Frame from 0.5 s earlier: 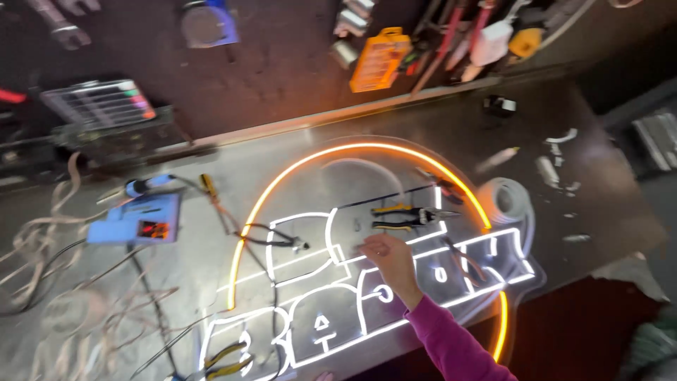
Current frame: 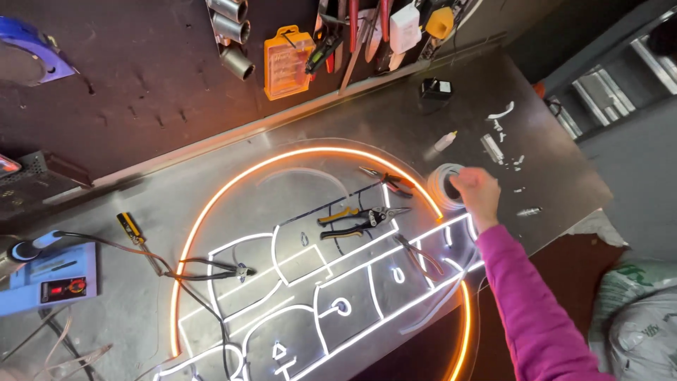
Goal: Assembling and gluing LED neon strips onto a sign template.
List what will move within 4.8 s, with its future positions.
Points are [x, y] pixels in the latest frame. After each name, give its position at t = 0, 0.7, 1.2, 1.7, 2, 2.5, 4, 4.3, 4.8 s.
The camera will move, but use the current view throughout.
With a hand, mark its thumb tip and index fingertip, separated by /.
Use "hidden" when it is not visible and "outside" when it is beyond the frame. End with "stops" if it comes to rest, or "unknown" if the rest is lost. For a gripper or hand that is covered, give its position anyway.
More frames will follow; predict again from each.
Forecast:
small white glue bottle with yellow nozzle: [444, 142] [435, 152] [319, 237] [311, 235] [311, 237] [311, 237] [457, 170] [450, 164] [443, 164]
right hand: [450, 179]/[461, 173] [431, 162]/[430, 142] [315, 244]/[314, 233] [306, 241]/[306, 232] [306, 244]/[305, 234] [306, 243]/[303, 236] [449, 182]/[458, 167] [446, 170]/[455, 160] [442, 167]/[451, 166]

